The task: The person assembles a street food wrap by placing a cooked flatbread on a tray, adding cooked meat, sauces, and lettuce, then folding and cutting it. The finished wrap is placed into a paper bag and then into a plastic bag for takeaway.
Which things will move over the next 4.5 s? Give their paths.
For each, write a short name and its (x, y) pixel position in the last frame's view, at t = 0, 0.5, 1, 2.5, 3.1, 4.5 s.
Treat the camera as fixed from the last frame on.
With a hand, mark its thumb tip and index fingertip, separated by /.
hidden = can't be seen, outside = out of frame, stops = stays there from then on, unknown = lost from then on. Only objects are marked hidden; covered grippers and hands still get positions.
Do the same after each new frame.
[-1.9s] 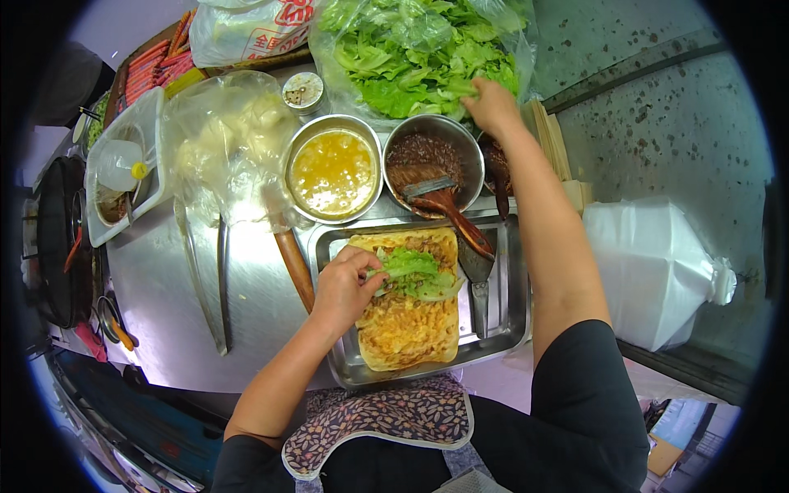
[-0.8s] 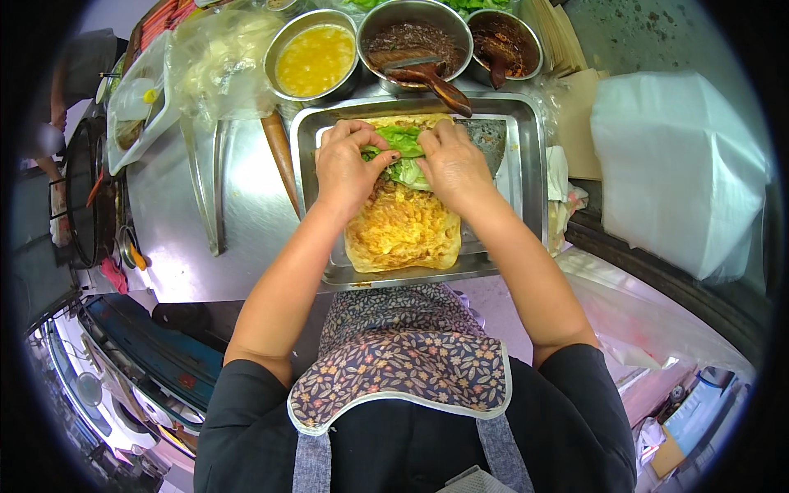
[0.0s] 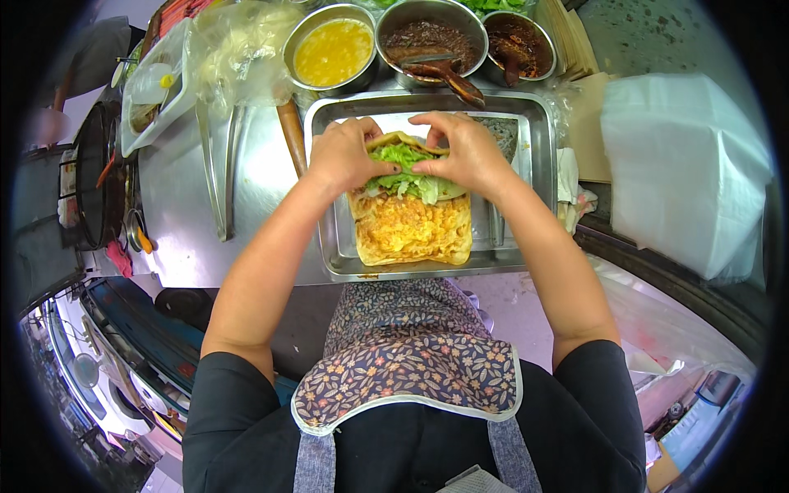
folded egg flatbread wrap: (411, 203) (409, 209) (407, 219) (409, 213) (392, 166) (396, 168)
orange-handled scraper: (142, 237) (142, 237) (142, 237) (142, 237) (142, 237) (450, 175)
left hand: (392, 172)/(375, 145) (396, 217)/(392, 194) (385, 202)/(393, 176) (388, 228)/(411, 197) (341, 208)/(331, 187) (390, 186)/(390, 150)
right hand: (417, 171)/(416, 129) (430, 217)/(403, 196) (419, 193)/(407, 169) (444, 229)/(427, 191) (511, 200)/(520, 164) (499, 216)/(485, 173)

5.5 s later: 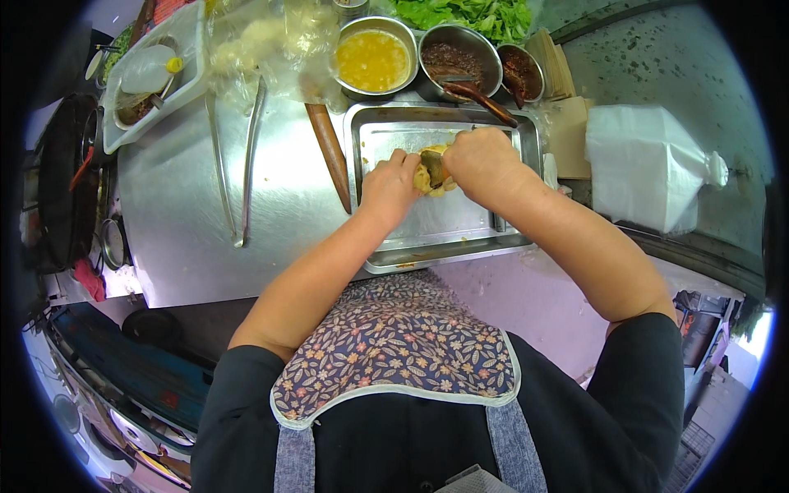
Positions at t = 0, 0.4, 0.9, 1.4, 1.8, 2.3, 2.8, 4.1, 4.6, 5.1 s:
half of flatbread wrap: hidden (409, 177) (396, 155) (380, 167) stops
orange-handled scraper: (435, 165) (449, 179) (458, 181) (503, 179) stops
metal tongs: (235, 166) (235, 166) (235, 166) (235, 166) (235, 166) (235, 166) (235, 166) (235, 166) (274, 140) (485, 210)
brown paper bag: hidden hidden hidden hidden (542, 62) (533, 56) (538, 57) (181, 210) (205, 225) (273, 207)
left hand: (416, 190)/(414, 163) (420, 209)/(415, 175) (402, 165)/(395, 144) (516, 62)/(521, 60) (520, 76)/(518, 74) (533, 84)/(524, 82) (531, 78)/(524, 74) (181, 205)/(184, 186) (190, 224)/(193, 208) (249, 199)/(254, 184)
right hand: (463, 168)/(463, 166) (473, 178)/(475, 173) (478, 187)/(476, 174) (491, 220)/(503, 196) (508, 244)/(515, 220) (510, 236)/(511, 216) (513, 237)/(513, 220) (234, 198)/(243, 176) (293, 205)/(302, 141) (512, 255)/(501, 229)

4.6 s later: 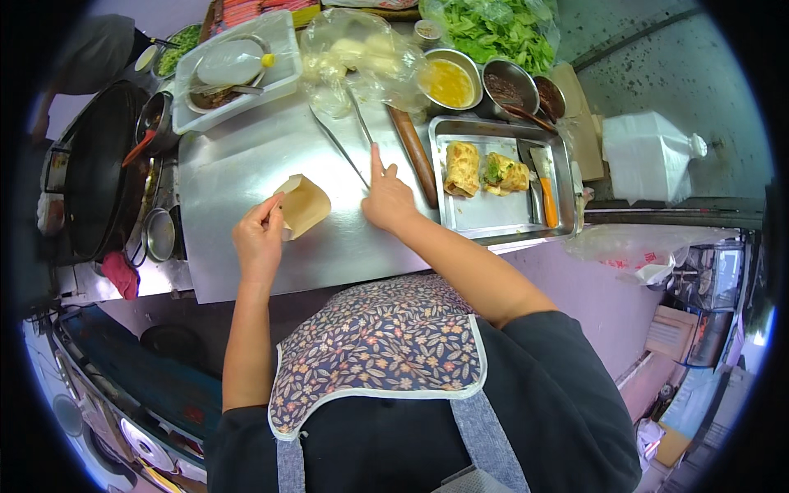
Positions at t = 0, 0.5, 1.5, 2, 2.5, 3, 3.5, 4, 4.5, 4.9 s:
half of flatbread wrap: (462, 169) (462, 169) (462, 169) (467, 161) (469, 148) (475, 140) (397, 176) hidden hidden hidden
metal tongs: (354, 145) (537, 204) (501, 170) (498, 191) (494, 189) (523, 177) (504, 174) (512, 220) stops
brown paper bag: (302, 206) (390, 187) (424, 221) (441, 179) (463, 193) (467, 177) (393, 186) (368, 186) stops
left hand: (275, 210)/(278, 196) (349, 186)/(352, 174) (379, 232)/(375, 217) (409, 175)/(401, 165) (419, 169)/(397, 145) (433, 165)/(425, 152) (372, 160)/(379, 165) (472, 127)/(480, 114) (553, 94)/(546, 93) (546, 101)/(543, 101)
right hand: (371, 204)/(382, 147) (562, 236)/(548, 220) (539, 183)/(518, 176) (542, 237)/(526, 208) (533, 238)/(522, 206) (578, 233)/(566, 192) (553, 231)/(545, 198) (506, 246)/(524, 207) (557, 251)/(571, 221) (566, 247)/(572, 225)

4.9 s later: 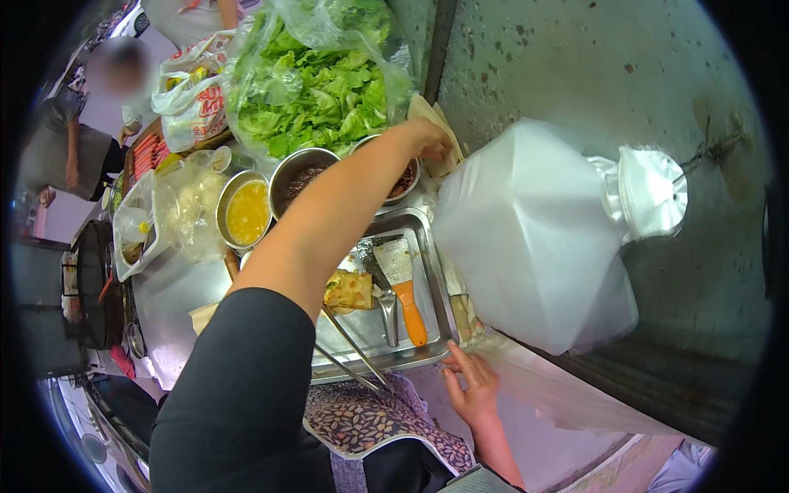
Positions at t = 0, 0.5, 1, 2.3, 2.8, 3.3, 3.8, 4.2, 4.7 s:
half of flatbread wrap: (349, 291) (349, 291) (349, 291) (349, 291) (349, 291) (316, 301) (292, 276) (295, 273) (287, 267)
metal tongs: (349, 352) (349, 352) (349, 352) (322, 322) (410, 328) (391, 335) (328, 300) (327, 306) (318, 334)
brown paper bag: (432, 126) (405, 123) (292, 260) (236, 313) (243, 318) (243, 321) (236, 328) (236, 310) (231, 277)
left hand: (445, 146)/(446, 146) (421, 145)/(420, 147) (302, 283)/(305, 264) (216, 315)/(222, 300) (226, 321)/(230, 304) (226, 328)/(229, 311) (221, 338)/(223, 323) (224, 321)/(224, 308) (245, 295)/(241, 276)
right hand: (444, 371)/(449, 343) (443, 362)/(438, 340) (317, 331)/(276, 306) (372, 353)/(376, 311) (456, 352)/(453, 326) (432, 344)/(438, 347) (370, 303)/(382, 311) (386, 334)/(385, 317) (361, 382)/(367, 348)

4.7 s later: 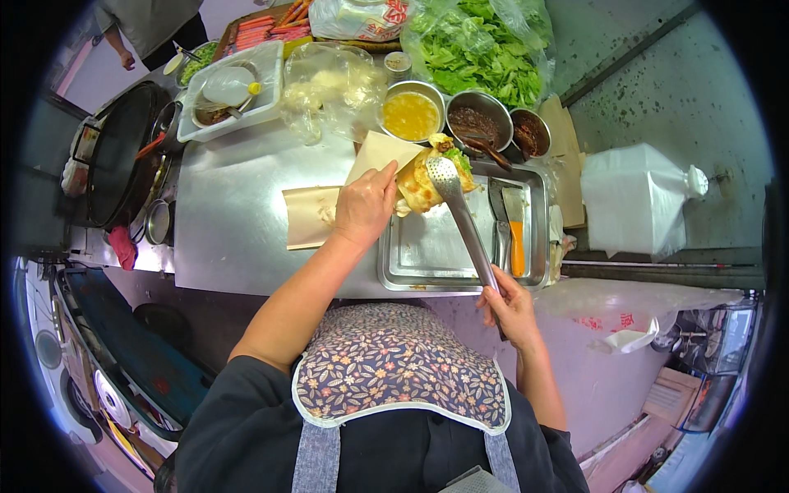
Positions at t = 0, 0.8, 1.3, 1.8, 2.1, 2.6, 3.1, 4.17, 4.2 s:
half of flatbread wrap: (434, 175) (413, 182) (420, 207) (426, 221) (432, 223) (409, 231) (405, 234) (298, 240) (298, 240)
metal tongs: (469, 234) (457, 232) (481, 264) (499, 268) (502, 272) (474, 269) (467, 274) (479, 233) (479, 233)
brown paper bag: (382, 163) (375, 236) (392, 251) (403, 254) (398, 243) (383, 256) (389, 264) (285, 262) (285, 262)
left hand: (391, 184)/(394, 165) (377, 219)/(380, 176) (403, 239)/(413, 201) (400, 221)/(415, 206) (400, 202)/(414, 196) (380, 257)/(395, 220) (393, 266)/(399, 219) (286, 251)/(289, 221) (281, 253)/(285, 221)
right hand: (483, 289)/(485, 263) (482, 301)/(486, 266) (526, 327)/(530, 282) (553, 321)/(547, 281) (560, 317)/(552, 281) (535, 304)/(524, 280) (533, 308)/(523, 278) (505, 280)/(518, 256) (501, 279)/(515, 252)

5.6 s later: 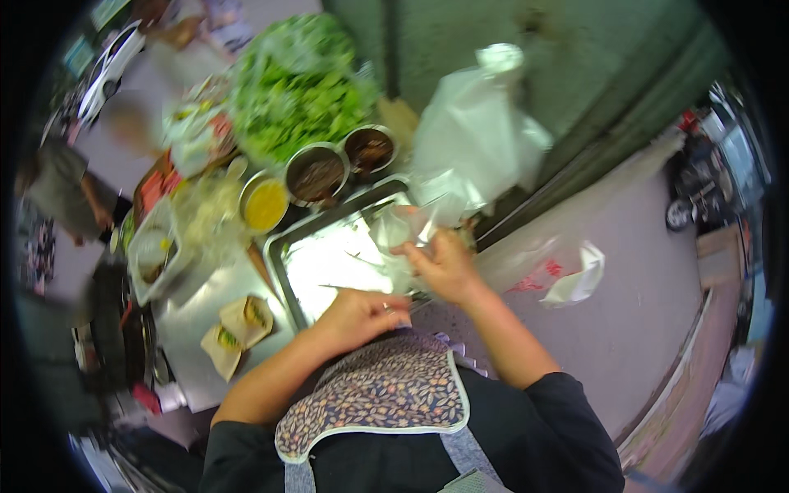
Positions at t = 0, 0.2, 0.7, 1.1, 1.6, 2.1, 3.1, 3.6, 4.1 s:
half of flatbread wrap: (228, 338) (228, 338) (228, 338) (228, 338) (228, 338) (228, 338) (223, 334) (301, 327) (258, 331)
brown paper bag: (248, 319) (248, 319) (248, 319) (248, 319) (233, 293) (283, 315) (253, 335) stops
brown paper bag: (223, 352) (223, 352) (223, 352) (223, 352) (223, 352) (223, 352) (215, 340) (280, 339) (262, 332)
clear plastic takeaway bag: (419, 222) (380, 274) (291, 280) (263, 360) (269, 334) (274, 316) (287, 342) (280, 320) (259, 331)
left hand: (393, 308)/(395, 294) (349, 300)/(331, 219) (273, 309)/(258, 282) (230, 379)/(237, 377) (235, 329)/(248, 327) (274, 337)/(260, 321) (242, 347)/(251, 343) (296, 357)/(281, 356) (279, 352)/(259, 350)
right hand: (406, 248)/(400, 221) (376, 294)/(360, 268) (274, 300)/(275, 292) (277, 302)/(278, 294) (260, 254)/(258, 257) (296, 296)/(291, 294) (222, 311)/(226, 309) (292, 289)/(296, 288) (260, 306)/(265, 303)

